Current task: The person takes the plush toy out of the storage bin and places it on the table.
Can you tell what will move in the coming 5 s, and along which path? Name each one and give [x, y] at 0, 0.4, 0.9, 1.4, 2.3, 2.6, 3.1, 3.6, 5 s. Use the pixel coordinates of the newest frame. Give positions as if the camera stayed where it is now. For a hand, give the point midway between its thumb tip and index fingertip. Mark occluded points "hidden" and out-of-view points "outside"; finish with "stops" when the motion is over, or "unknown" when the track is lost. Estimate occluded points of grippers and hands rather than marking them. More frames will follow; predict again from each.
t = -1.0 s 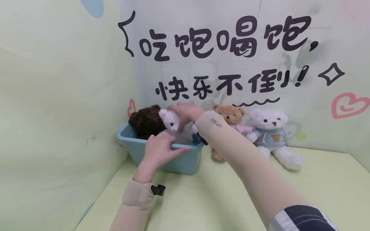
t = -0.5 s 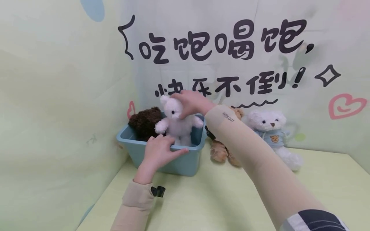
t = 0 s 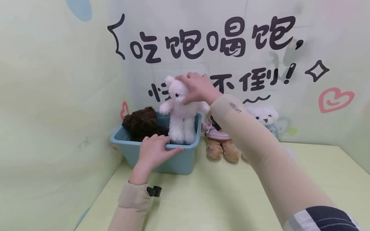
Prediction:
pale pink teddy bear: [183, 109] [184, 107] [184, 107] [186, 91] [211, 77] [224, 78] [250, 88] [268, 107] [289, 159]
right hand: [174, 91] [180, 88] [178, 87] [182, 70] [211, 53] [225, 52] [253, 60] [271, 77] [274, 133]

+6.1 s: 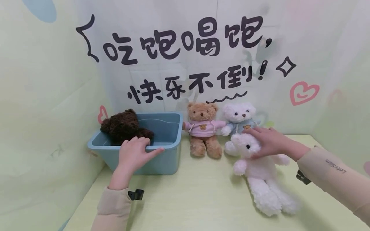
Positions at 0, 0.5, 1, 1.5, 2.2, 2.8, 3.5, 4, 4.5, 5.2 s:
pale pink teddy bear: [260, 169] [258, 169] [261, 168] [259, 166] [272, 175] [260, 166] [259, 176] [258, 175] [258, 163] [253, 158]
right hand: [240, 145] [236, 144] [243, 144] [237, 141] [254, 148] [256, 153] [249, 173] [245, 169] [242, 143] [235, 134]

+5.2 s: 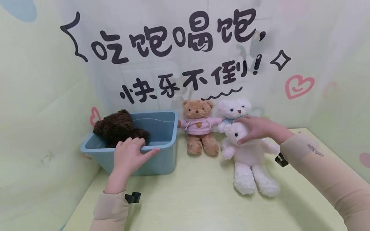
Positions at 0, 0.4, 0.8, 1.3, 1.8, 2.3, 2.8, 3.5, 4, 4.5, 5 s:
pale pink teddy bear: [249, 155] [249, 156] [263, 164] [263, 165] [266, 174] [247, 157] [257, 170] [248, 175] [243, 176] [246, 163] [243, 156]
right hand: [231, 132] [231, 132] [246, 137] [240, 141] [241, 150] [245, 138] [255, 159] [233, 169] [233, 175] [236, 155] [235, 140]

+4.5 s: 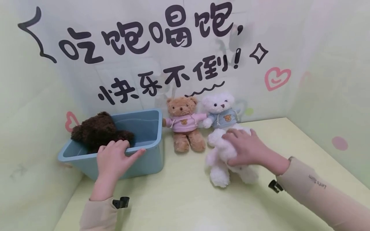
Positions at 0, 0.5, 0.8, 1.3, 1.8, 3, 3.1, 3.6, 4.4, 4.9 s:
pale pink teddy bear: [230, 158] [227, 150] [230, 153] [244, 160] [246, 160] [240, 164] stops
left hand: [132, 153] [130, 153] [130, 154] [130, 154] [130, 154] [129, 154] [130, 153] [129, 154] [128, 156] [125, 157]
right hand: [220, 150] [218, 135] [223, 135] [231, 136] [230, 137] [230, 116] [229, 116] [208, 109] [150, 108] [130, 120]

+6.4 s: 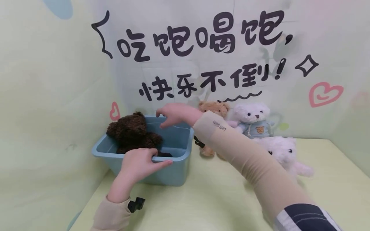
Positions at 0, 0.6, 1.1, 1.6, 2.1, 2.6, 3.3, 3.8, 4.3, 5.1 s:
right hand: [154, 122] [131, 119] [132, 118] [127, 123] [132, 133] [135, 137] [128, 131] [132, 134] [128, 133] [132, 127]

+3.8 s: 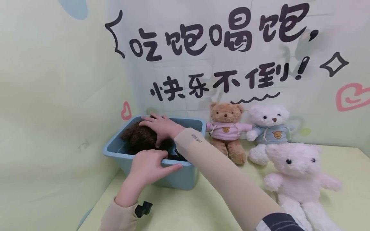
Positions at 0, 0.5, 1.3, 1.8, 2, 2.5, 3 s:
dark brown teddy bear: [145, 139] [147, 139] [152, 137] [152, 127] [152, 117] [161, 96] [189, 84]
right hand: [142, 135] [138, 133] [142, 128] [143, 107] [143, 97] [156, 69] [189, 48]

